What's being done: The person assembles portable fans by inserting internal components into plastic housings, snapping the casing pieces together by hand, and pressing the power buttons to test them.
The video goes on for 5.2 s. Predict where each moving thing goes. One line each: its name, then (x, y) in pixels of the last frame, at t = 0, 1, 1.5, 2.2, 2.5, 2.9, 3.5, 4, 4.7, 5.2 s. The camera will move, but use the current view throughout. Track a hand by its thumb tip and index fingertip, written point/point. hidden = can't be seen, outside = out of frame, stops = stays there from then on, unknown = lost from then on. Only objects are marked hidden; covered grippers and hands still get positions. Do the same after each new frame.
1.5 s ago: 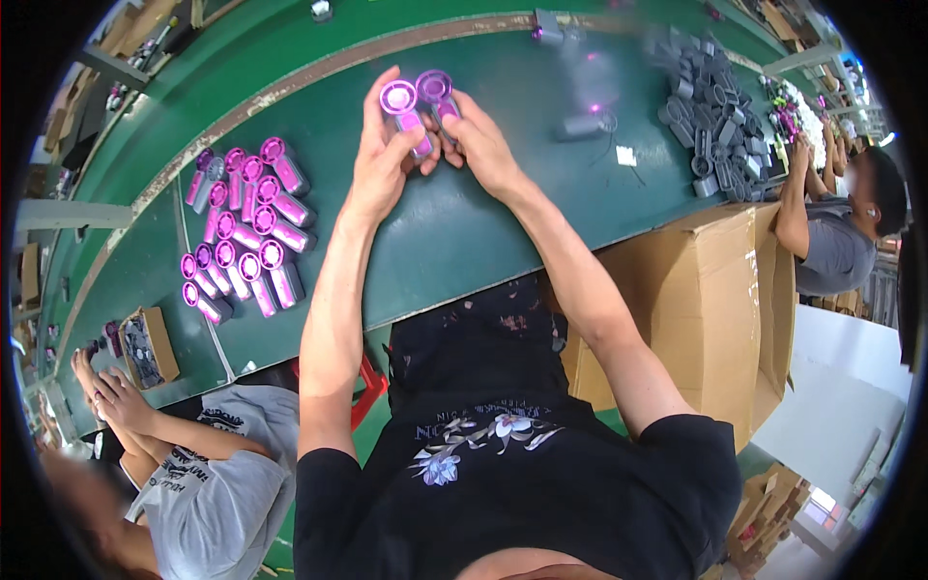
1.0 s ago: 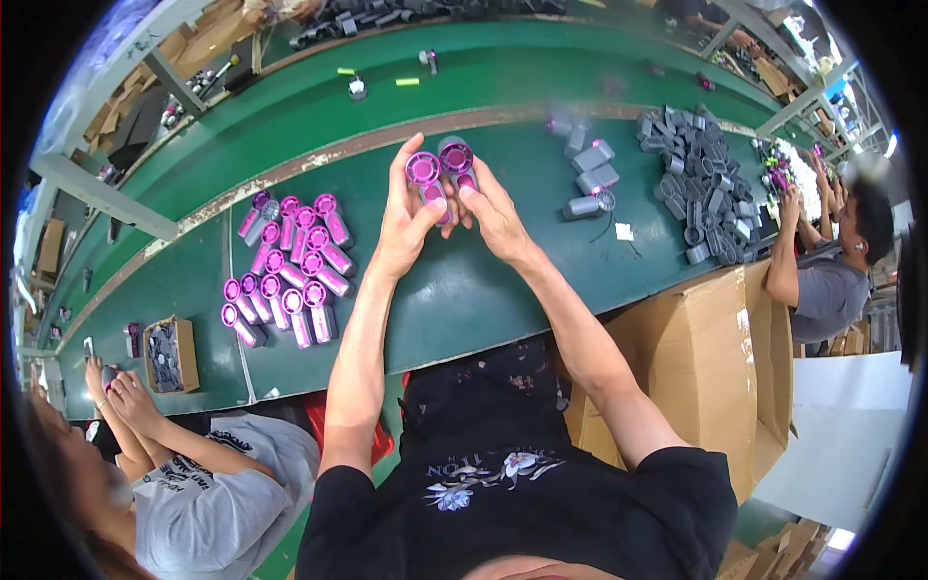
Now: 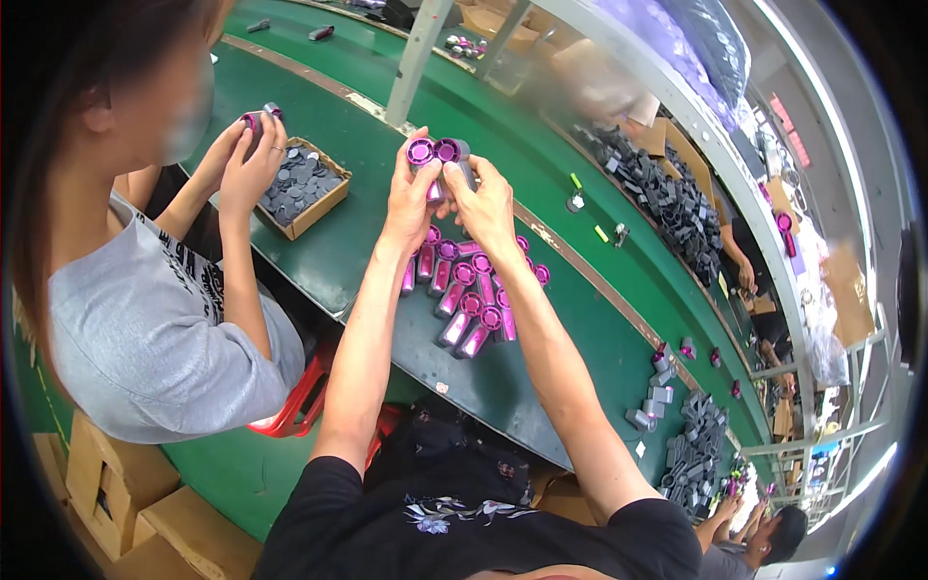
pink and gray handheld fan: (426, 167) (424, 180) (430, 184) (434, 180) (432, 180) (433, 193) (465, 200) (408, 178) (420, 185) (420, 185)
pink and gray handheld fan: (455, 161) (458, 168) (482, 167) (489, 165) (492, 165) (497, 191) (525, 202) (447, 199) (454, 192) (462, 185)
pink and gray handheld fan: hidden hidden (651, 267) (651, 267) (651, 267) (651, 267) (651, 267) (651, 267) (651, 267) (627, 258)
left hand: (436, 161)/(429, 131) (420, 165)/(427, 145) (438, 176)/(428, 151) (457, 192)/(438, 152) (462, 192)/(436, 154) (430, 166)/(450, 174) (461, 169)/(491, 195) (438, 188)/(399, 156) (488, 205)/(489, 172) (589, 357)/(588, 328)
right hand: (450, 166)/(460, 160) (450, 170)/(455, 172) (463, 174)/(455, 167) (469, 194)/(461, 160) (467, 190)/(465, 159) (473, 188)/(460, 194) (491, 185)/(488, 173) (589, 246)/(593, 237) (613, 274)/(640, 261) (590, 262)/(600, 254)

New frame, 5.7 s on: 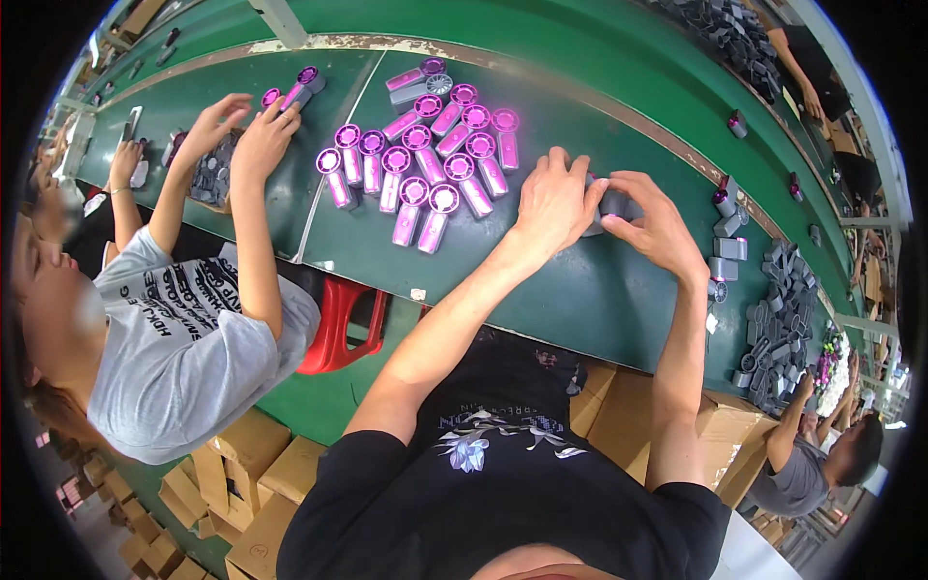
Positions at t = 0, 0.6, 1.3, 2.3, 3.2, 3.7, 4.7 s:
pink and gray handheld fan: (593, 206) (587, 222) (598, 206) (462, 308) (469, 332) (482, 305) (550, 238)
pink and gray handheld fan: (616, 203) (620, 221) (655, 212) (471, 229) (426, 250) (528, 215) (586, 262)
left hand: (602, 188)/(583, 158) (590, 231)/(572, 185) (606, 201)/(588, 164) (476, 326)/(473, 275) (475, 344)/(485, 312) (487, 318)/(489, 262) (549, 259)/(539, 206)
right hand: (610, 219)/(613, 186) (622, 234)/(638, 209) (650, 216)/(636, 206) (485, 245)/(487, 199) (456, 270)/(440, 227) (535, 233)/(539, 191) (582, 277)/(593, 239)

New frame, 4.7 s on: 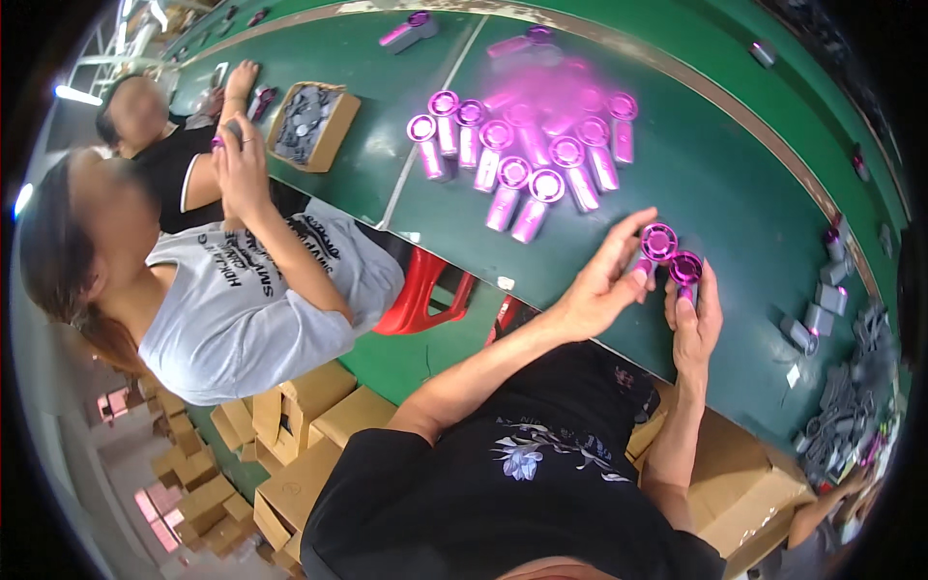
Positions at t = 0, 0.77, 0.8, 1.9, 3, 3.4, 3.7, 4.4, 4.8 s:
pink and gray handheld fan: (652, 252) (641, 245) (641, 247) (547, 194) (525, 186) stops
pink and gray handheld fan: (684, 280) (672, 287) (671, 286) (587, 227) (564, 216) stops
pink and gray handheld fan: (763, 54) (763, 54) (763, 54) (763, 54) outside (652, 21) (611, 17) (642, 39) (713, 166)
pink and gray handheld fan: (861, 167) (861, 167) (861, 167) (861, 167) hidden hidden hidden (685, 51) (743, 183)
left hand: (646, 271)/(644, 208) (649, 277)/(641, 208) (651, 280)/(640, 207) (586, 248)/(609, 212) (566, 243)/(534, 175) (566, 227)/(535, 161) (553, 235)/(521, 178) (559, 235)/(532, 182) (697, 222)/(718, 160)
right hand: (677, 294)/(695, 253) (665, 300)/(692, 259) (665, 299)/(694, 257) (632, 161)/(661, 129) outside (664, 31)/(686, 35) (694, 48)/(679, 32) (681, 65)/(683, 36) (735, 198)/(747, 170)

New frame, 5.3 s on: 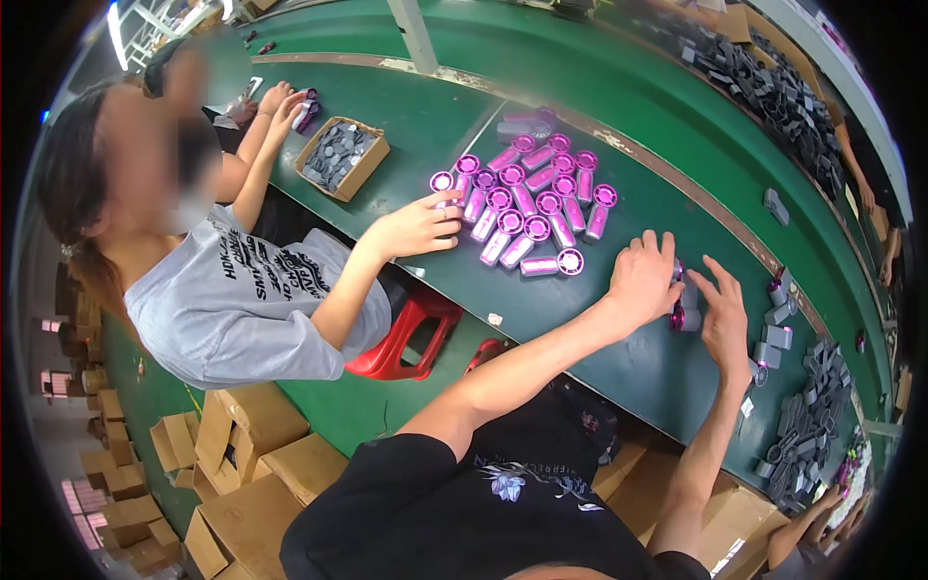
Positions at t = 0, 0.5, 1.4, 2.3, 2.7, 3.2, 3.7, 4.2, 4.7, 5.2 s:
pink and gray handheld fan: (676, 275) (660, 259) (661, 273) (663, 286) (658, 274) (652, 273) (655, 270) (594, 195) (402, 122) (422, 131)
pink and gray handheld fan: (687, 309) (680, 315) (690, 305) (672, 310) (672, 300) (668, 298) (669, 293) (623, 199) (423, 126) (448, 134)
pink and gray handheld fan: hidden hidden (785, 218) (785, 218) (785, 218) (785, 218) (785, 218) (785, 218) (702, 132) (664, 104)
left hand: (676, 286)/(665, 245) (656, 275)/(652, 232) (656, 284)/(651, 226) (668, 301)/(666, 248) (653, 285)/(651, 227) (646, 290)/(651, 229) (654, 283)/(651, 222) (627, 226)/(590, 149) (437, 135)/(415, 113) (498, 167)/(478, 123)
right hand: (713, 310)/(694, 276) (680, 329)/(692, 303) (656, 311)/(683, 289) (667, 302)/(654, 286) (657, 312)/(661, 273) (650, 316)/(659, 272) (655, 310)/(659, 269) (599, 244)/(631, 199) (667, 143)/(670, 96) (663, 116)/(652, 84)

